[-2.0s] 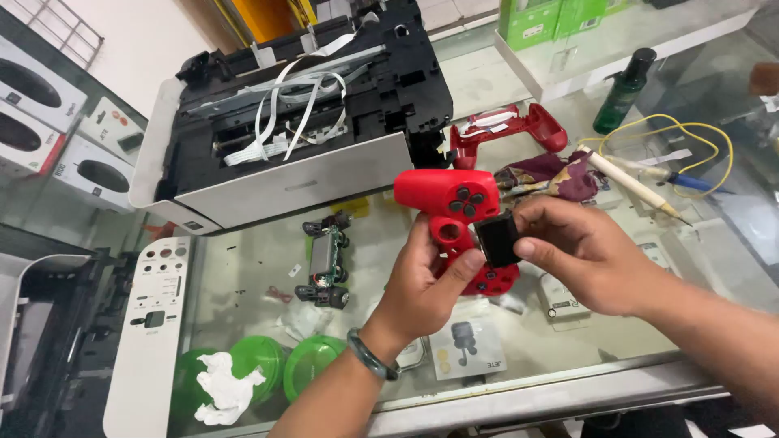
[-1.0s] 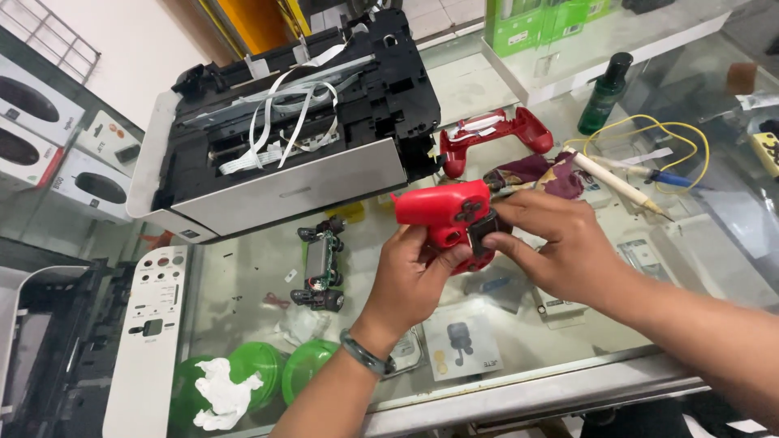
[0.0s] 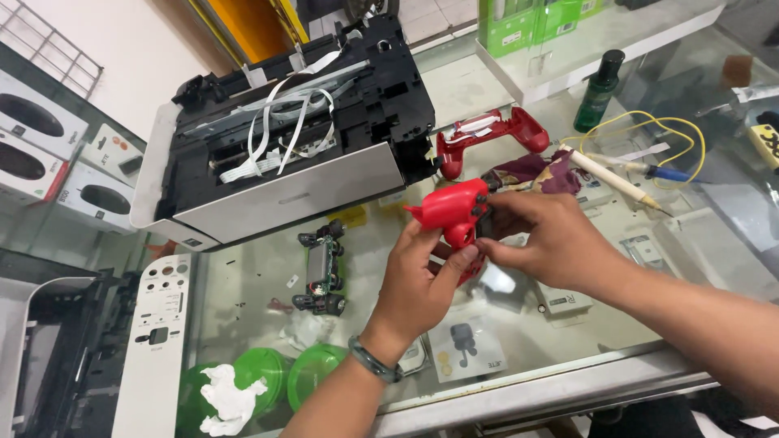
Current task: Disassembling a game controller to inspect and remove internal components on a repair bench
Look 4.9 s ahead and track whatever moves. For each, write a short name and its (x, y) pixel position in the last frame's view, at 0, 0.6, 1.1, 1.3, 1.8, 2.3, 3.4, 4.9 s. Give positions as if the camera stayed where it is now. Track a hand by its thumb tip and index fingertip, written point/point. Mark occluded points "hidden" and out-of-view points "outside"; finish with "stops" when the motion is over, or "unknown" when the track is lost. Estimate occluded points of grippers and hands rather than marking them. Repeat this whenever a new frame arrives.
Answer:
red controller front shell: (454, 223) (429, 231) (439, 239) (432, 235) (423, 231) (418, 229) (404, 220) (402, 220)
black touchpad module: (484, 224) (503, 204) (475, 224) (472, 222) (474, 214) (473, 223) (451, 213) (449, 211)
small black controller button: hidden hidden hidden hidden (502, 251) (502, 251) (483, 258) (460, 238)
left hand: (467, 242)/(459, 216) (427, 227)/(425, 208) (435, 228)/(442, 215) (427, 222)/(437, 209) (417, 218)/(431, 212) (431, 226)/(427, 210) (420, 220)/(411, 214) (414, 220)/(412, 200)
right hand: (483, 243)/(481, 206) (499, 211)/(484, 178) (484, 228)/(469, 202) (489, 218)/(475, 207) (499, 214)/(489, 194) (498, 210)/(482, 189) (498, 259)/(480, 256) (482, 252)/(472, 242)

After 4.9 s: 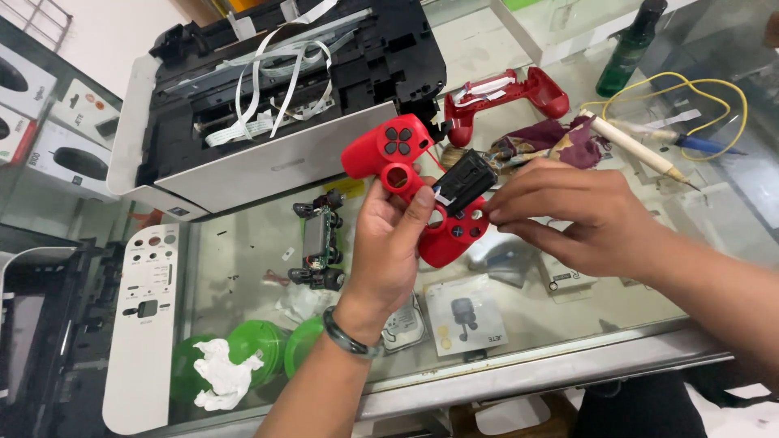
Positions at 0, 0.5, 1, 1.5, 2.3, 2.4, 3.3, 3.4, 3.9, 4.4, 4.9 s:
red controller front shell: (411, 192) (413, 193) (410, 194) (413, 202) (411, 205) (408, 203) (397, 178) (395, 178) (413, 183) (429, 184) (417, 176)
black touchpad module: (464, 183) (473, 188) (476, 186) (491, 197) (493, 200) (485, 196) (449, 166) (448, 168) (461, 179) (495, 205) (520, 190)
small black controller button: (484, 214) (502, 207) hidden hidden hidden (514, 213) (502, 156) (504, 150) hidden hidden hidden
left hand: (425, 192)/(422, 170) (430, 198)/(422, 173) (434, 198)/(426, 183) (446, 214)/(431, 190) (449, 218)/(441, 201) (441, 213)/(432, 196) (413, 183)/(398, 162) (411, 182)/(401, 162) (432, 185)/(421, 161) (457, 201)/(448, 187) (439, 202)/(439, 182)
right hand: (502, 229)/(492, 218) (513, 211)/(513, 193) (502, 227)/(501, 211) (504, 233)/(509, 213) (501, 229)/(517, 212) (521, 224)/(531, 205) (517, 158)/(508, 142) (518, 147)/(514, 137) (501, 179)/(485, 175) (530, 170)/(527, 192) (513, 170)/(535, 188)

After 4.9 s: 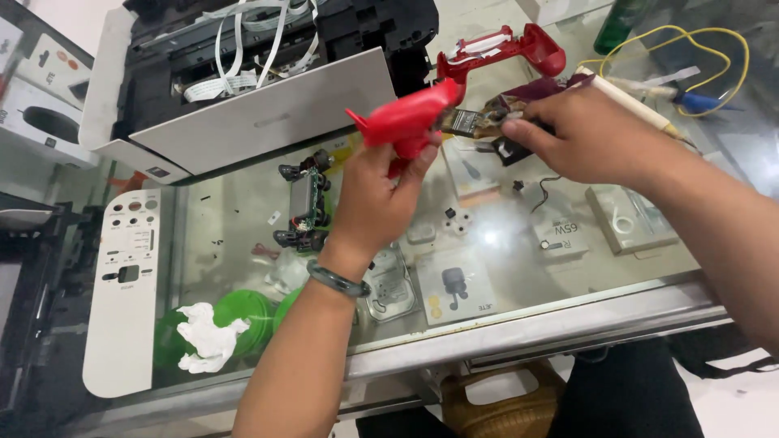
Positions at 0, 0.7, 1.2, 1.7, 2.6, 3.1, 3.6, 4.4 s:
red controller front shell: (408, 125) (426, 152) (421, 143) (435, 156) (479, 153) (452, 179) (397, 150) (405, 150)
black touchpad module: (515, 147) (522, 177) stops
left hand: (431, 152)/(432, 133) (409, 159)/(436, 145) (421, 149)/(437, 139) (451, 168)/(464, 161) (420, 152)/(393, 134) (438, 141)/(439, 133) (377, 113)/(382, 112) (386, 119)/(386, 111)
right hand: (508, 127)/(531, 148) (511, 131)/(498, 137) (563, 361)/(551, 377) (552, 134)/(535, 138) (504, 135)/(500, 158) (482, 152)/(476, 177) (470, 200)/(467, 198) (461, 215)/(454, 216)

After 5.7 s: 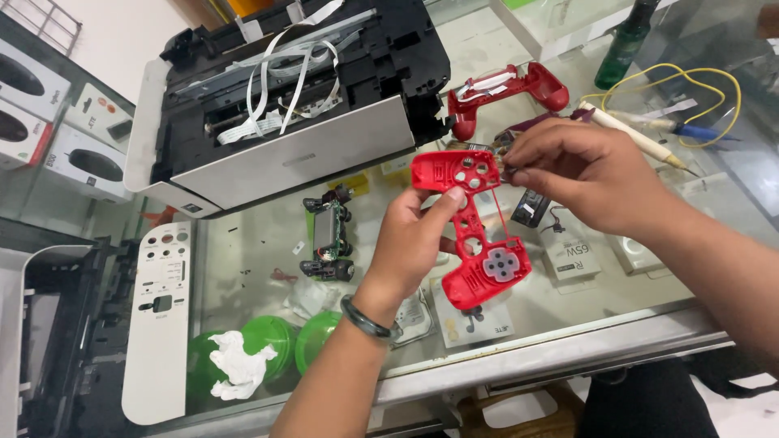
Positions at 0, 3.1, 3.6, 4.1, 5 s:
red controller front shell: (471, 226) hidden hidden (354, 164) (420, 179)
tan plastic stool: (523, 414) outside outside outside outside
right hand: (518, 177)/(511, 165) outside outside outside (657, 226)/(660, 217)

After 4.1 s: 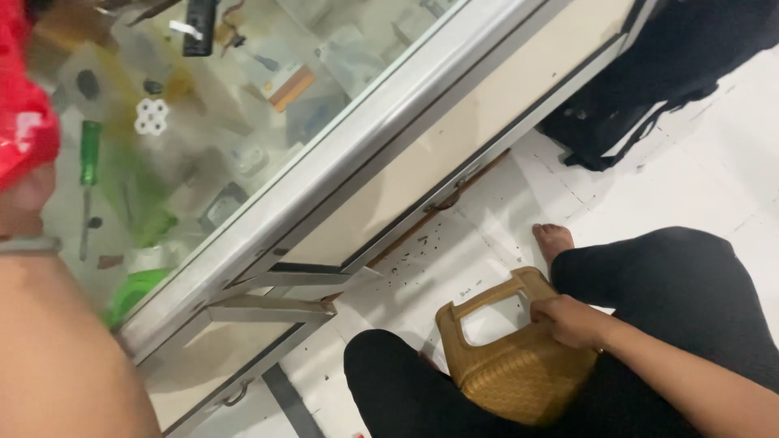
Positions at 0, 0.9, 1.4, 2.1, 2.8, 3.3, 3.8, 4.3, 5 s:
red controller front shell: (21, 103) (30, 81) (17, 65) outside (39, 98) outside outside outside outside
tan plastic stool: (514, 349) (166, 361) stops
left hand: outside outside outside outside outside outside outside outside/(14, 57) outside
right hand: (549, 323)/(537, 326) (356, 14)/(364, 2) (128, 50)/(139, 58) outside (549, 252)/(523, 211) unknown

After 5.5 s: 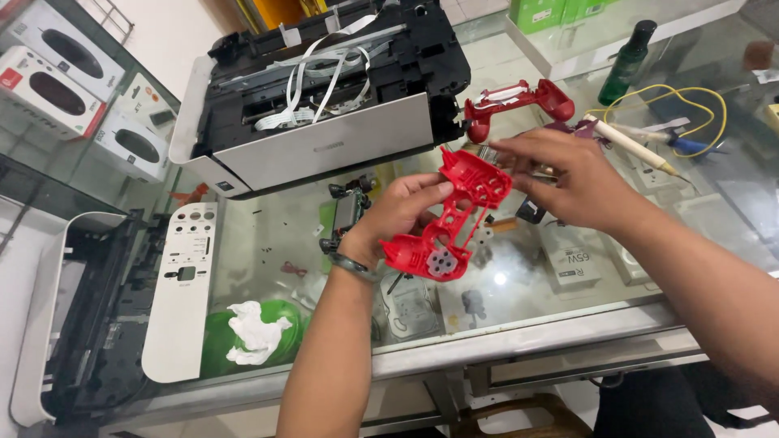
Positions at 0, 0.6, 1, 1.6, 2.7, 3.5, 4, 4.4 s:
red controller front shell: (450, 217) (448, 196) (450, 194) (490, 215) (495, 212) (497, 209) (484, 205) (426, 189)
small black controller button: hidden hidden hidden (527, 163) hidden hidden (502, 157) (446, 142)
left hand: (452, 188)/(463, 181) (437, 166)/(443, 160) (437, 167)/(446, 169) (481, 181)/(484, 188) (485, 183)/(486, 185) (488, 181)/(487, 182) (466, 176)/(470, 176) (412, 158)/(419, 154)
right hand: (504, 186)/(491, 161) (493, 223)/(495, 218) (531, 177)/(524, 169) (540, 173)/(535, 165) (536, 172)/(522, 165) (551, 170)/(514, 163) (592, 119)/(558, 122) (507, 192)/(507, 181)

